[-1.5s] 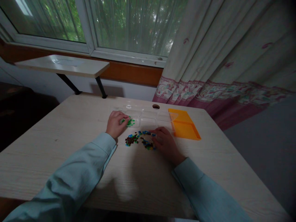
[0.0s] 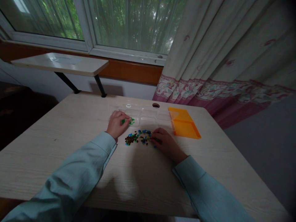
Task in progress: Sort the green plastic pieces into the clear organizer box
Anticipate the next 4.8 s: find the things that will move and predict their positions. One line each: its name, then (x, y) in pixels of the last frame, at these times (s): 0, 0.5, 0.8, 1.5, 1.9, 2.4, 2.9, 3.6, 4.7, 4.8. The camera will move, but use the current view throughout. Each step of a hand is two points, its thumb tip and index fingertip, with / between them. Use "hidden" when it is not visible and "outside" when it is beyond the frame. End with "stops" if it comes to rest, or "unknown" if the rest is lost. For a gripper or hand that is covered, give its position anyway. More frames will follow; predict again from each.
small green plastic piece: (150, 138) (150, 137) (150, 136) (148, 137) (147, 137) (127, 117) hidden hidden hidden hidden
left hand: (130, 119)/(130, 119) (130, 120)/(130, 119) (130, 119)/(130, 119) (147, 142)/(149, 135) (145, 140)/(145, 137) (127, 116)/(127, 120) (128, 117)/(128, 121) (128, 117)/(128, 121) (129, 118)/(130, 113) (130, 119)/(131, 114)
right hand: (152, 140)/(149, 138) (152, 138)/(150, 138) (153, 137)/(150, 137) (149, 139)/(147, 139) (150, 138)/(148, 139) (154, 139)/(153, 139) (153, 141)/(153, 139) (154, 140)/(153, 138) (155, 134)/(154, 134) (156, 133)/(155, 134)

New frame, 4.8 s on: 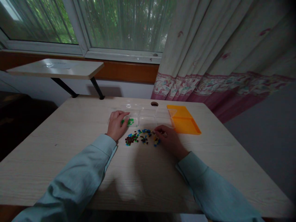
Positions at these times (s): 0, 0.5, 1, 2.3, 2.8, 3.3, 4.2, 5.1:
small green plastic piece: (154, 131) (149, 134) (148, 134) hidden hidden hidden hidden hidden
small green plastic piece: hidden hidden hidden (136, 141) (136, 140) (138, 138) (150, 130) (145, 131)
left hand: (129, 119)/(130, 114) (148, 139)/(149, 131) (145, 135)/(145, 133) (130, 119)/(129, 120) (130, 119)/(129, 120) (131, 119)/(129, 120) (143, 132)/(144, 126) (144, 135)/(145, 129)
right hand: (156, 132)/(155, 132) (150, 135)/(151, 134) (151, 134)/(149, 135) (139, 143)/(138, 140) (138, 142)/(137, 140) (140, 140)/(139, 139) (150, 130)/(150, 132) (148, 132)/(146, 134)

